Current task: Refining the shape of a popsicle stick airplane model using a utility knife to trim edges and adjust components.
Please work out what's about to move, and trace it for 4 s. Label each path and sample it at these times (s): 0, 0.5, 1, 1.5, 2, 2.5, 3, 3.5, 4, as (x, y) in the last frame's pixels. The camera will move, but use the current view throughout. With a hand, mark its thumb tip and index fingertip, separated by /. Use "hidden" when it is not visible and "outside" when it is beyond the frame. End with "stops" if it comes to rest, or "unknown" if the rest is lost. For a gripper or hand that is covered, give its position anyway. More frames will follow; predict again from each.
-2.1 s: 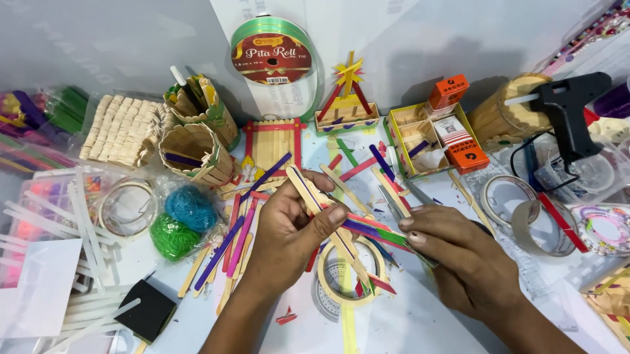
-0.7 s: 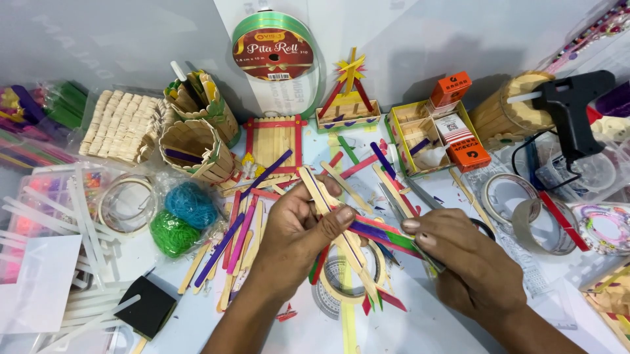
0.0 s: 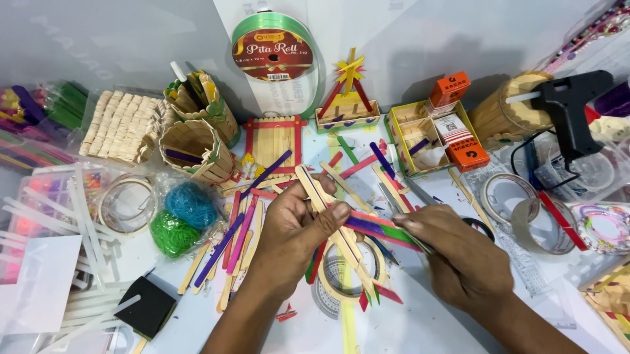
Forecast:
popsicle stick airplane: (337, 227) (337, 227) (331, 223) (332, 223) (324, 216) (324, 215) (320, 209) (323, 202) (331, 207)
folded dark sandpaper: (418, 239) (422, 213) (424, 233) (416, 226) (440, 213) (416, 225) (416, 223) (350, 274) (420, 197)
left hand: (347, 205)/(334, 195) (345, 206)/(336, 194) (338, 202)/(330, 191) (340, 201)/(333, 191) (331, 194)/(316, 186) (335, 197)/(319, 186) (330, 193)/(314, 183) (326, 181)/(306, 183) (340, 191)/(322, 182)
right hand: (425, 240)/(409, 224) (428, 221)/(418, 203) (430, 232)/(417, 218) (424, 227)/(410, 213) (432, 209)/(434, 191) (398, 212)/(401, 201) (398, 210)/(400, 201) (342, 278)/(345, 267) (423, 197)/(414, 177)

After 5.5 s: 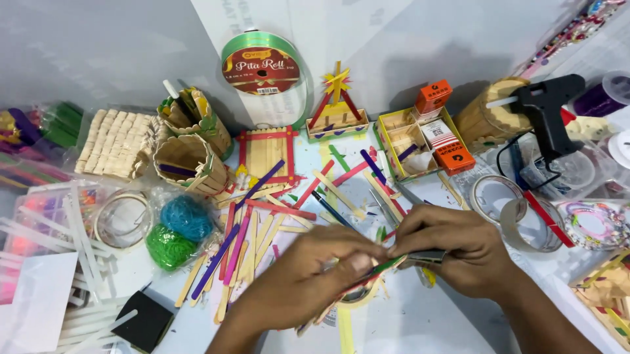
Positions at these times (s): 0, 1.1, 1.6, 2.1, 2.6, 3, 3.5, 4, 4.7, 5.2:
popsicle stick airplane: (356, 283) (373, 262) (376, 265) (376, 266) (375, 266) (373, 265) (372, 263) (375, 266) (383, 261) (378, 257)
folded dark sandpaper: (425, 258) (412, 254) (421, 247) (421, 245) (417, 247) (413, 256) (400, 266) (413, 260) (424, 239) (401, 261)
left hand: (367, 257)/(387, 258) (373, 238)/(367, 272) (376, 243)/(375, 276) (376, 241)/(376, 276) (376, 241)/(374, 276) (375, 244)/(377, 274) (373, 239)/(369, 275) (375, 243)/(379, 280) (381, 246)/(377, 281) (372, 246)/(377, 266)
right hand: (402, 254)/(389, 250) (390, 251)/(396, 258) (395, 248)/(400, 253) (396, 241)/(407, 247) (394, 242)/(405, 249) (389, 253)/(396, 260) (382, 258)/(393, 263) (391, 258)/(397, 261) (404, 238)/(409, 248) (404, 242)/(406, 270)

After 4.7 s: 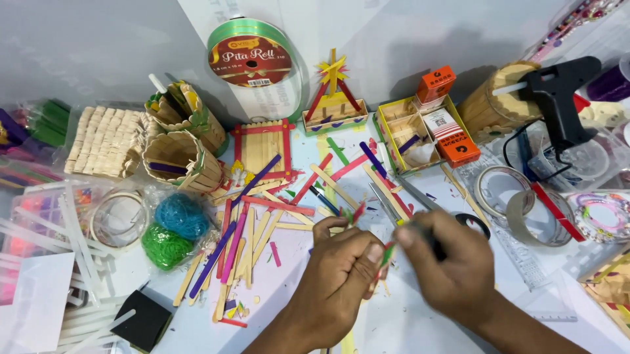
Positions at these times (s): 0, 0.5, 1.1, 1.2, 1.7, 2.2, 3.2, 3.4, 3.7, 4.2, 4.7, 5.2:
popsicle stick airplane: (380, 262) (375, 257) (336, 257) (337, 255) (337, 255) (328, 253) (335, 258) (333, 258) (323, 251) (322, 252) (317, 250) (322, 253)
folded dark sandpaper: (424, 236) (399, 260) (388, 254) (386, 262) (396, 253) (392, 263) (409, 243) (418, 236) (406, 249) (404, 247) (406, 245) (401, 248)
left hand: (377, 246)/(374, 282) (368, 245)/(374, 266) (373, 256)/(371, 275) (370, 260)/(379, 260) (379, 258)/(377, 277) (369, 253)/(370, 266) (389, 259)/(382, 276) (391, 258)/(378, 277) (381, 248)/(369, 269) (377, 250)/(368, 267) (364, 245)/(361, 264) (374, 249)/(364, 270)
right hand: (403, 236)/(409, 245) (403, 240)/(406, 269) (400, 237)/(401, 267) (398, 246)/(397, 274) (406, 233)/(406, 266) (395, 240)/(387, 269) (403, 215)/(419, 250) (410, 206)/(425, 243) (399, 225)/(412, 256) (400, 223)/(404, 258) (398, 219)/(416, 251) (393, 224)/(410, 253)

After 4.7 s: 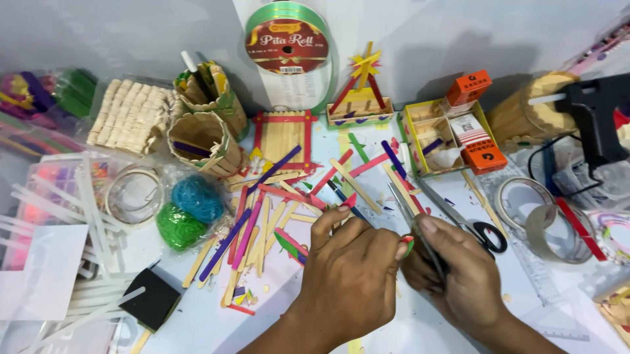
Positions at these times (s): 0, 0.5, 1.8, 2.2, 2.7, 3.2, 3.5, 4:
popsicle stick airplane: (342, 246) (346, 249) (345, 216) (378, 213) (372, 203) (373, 202) (374, 201) (380, 206)
folded dark sandpaper: (429, 249) (423, 252) (449, 217) (486, 184) (467, 186) (464, 183) (463, 181) (477, 217)
left hand: (391, 245)/(385, 264) (401, 250)/(388, 270) (378, 242)/(396, 233) (340, 193)/(341, 179) (328, 187)/(330, 181) (330, 188)/(331, 185) (331, 187)/(332, 182) (370, 221)/(360, 197)
right hand: (423, 222)/(438, 256) (417, 226)/(431, 257) (416, 223)/(421, 229) (454, 190)/(458, 197) (431, 188)/(433, 184) (428, 186)/(430, 181) (429, 185)/(431, 184) (433, 209)/(442, 209)

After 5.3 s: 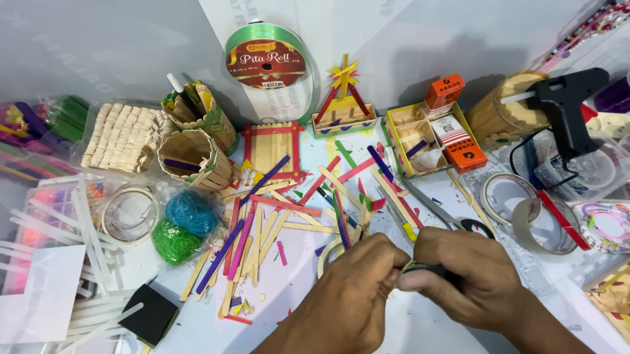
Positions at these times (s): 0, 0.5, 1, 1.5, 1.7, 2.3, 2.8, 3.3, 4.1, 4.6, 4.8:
popsicle stick airplane: (356, 232) (358, 235) (357, 235) (357, 236) (357, 237) (355, 236) (360, 237) (358, 235) (362, 246) (388, 247) (380, 273)
folded dark sandpaper: (431, 271) (423, 275) (412, 272) (408, 271) (411, 273) (407, 272) (445, 257) (423, 268) (405, 216) (388, 215) (385, 224)
left hand: (390, 273)/(398, 279) (390, 275)/(398, 283) (391, 278)/(396, 283) (387, 279)/(395, 287) (392, 279)/(389, 291) (396, 274)/(393, 287) (392, 274)/(404, 285) (387, 275)/(393, 287) (405, 295)/(425, 293) (416, 294)/(441, 291) (371, 236)/(369, 230)
right hand: (404, 283)/(417, 277) (399, 286)/(416, 275) (397, 283)/(411, 273) (395, 283)/(411, 271) (398, 284)/(417, 274) (393, 283)/(410, 271) (428, 263)/(434, 262) (404, 279)/(403, 275) (393, 244)/(384, 221) (400, 246)/(385, 242) (395, 260)/(382, 253)

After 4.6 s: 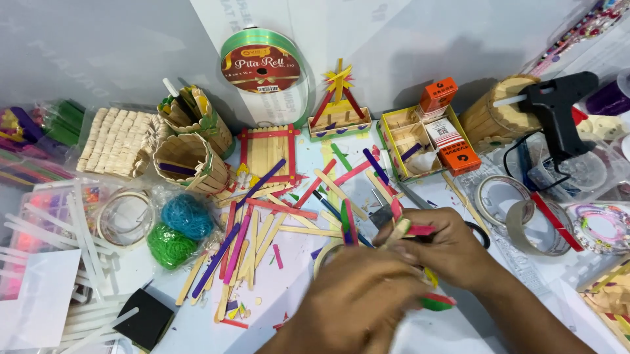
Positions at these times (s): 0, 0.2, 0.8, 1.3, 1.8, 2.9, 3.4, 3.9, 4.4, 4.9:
popsicle stick airplane: (382, 248) (375, 274) (377, 287) (371, 248) (374, 249) (363, 236) (363, 233) (350, 241) (297, 240) (290, 244)
folded dark sandpaper: (383, 216) (381, 225) (392, 228) (456, 183) (457, 197) (470, 182) (456, 200) (444, 209) (414, 219) (428, 259)
left hand: (408, 294)/(433, 290) (365, 236)/(363, 231) (354, 244)/(306, 174) (382, 255)/(373, 268) (386, 257)/(376, 268) (371, 241)/(366, 253) (363, 222)/(343, 256) (332, 206)/(348, 210) (289, 202)/(304, 216) (294, 201)/(275, 226)
right hand: (394, 247)/(381, 243) (390, 261)/(378, 254) (408, 259)/(391, 256) (438, 206)/(435, 180) (424, 212)/(428, 194) (442, 191)/(439, 178) (427, 199)/(423, 202) (413, 211)/(407, 216) (408, 234)/(393, 219) (394, 213)/(388, 209)

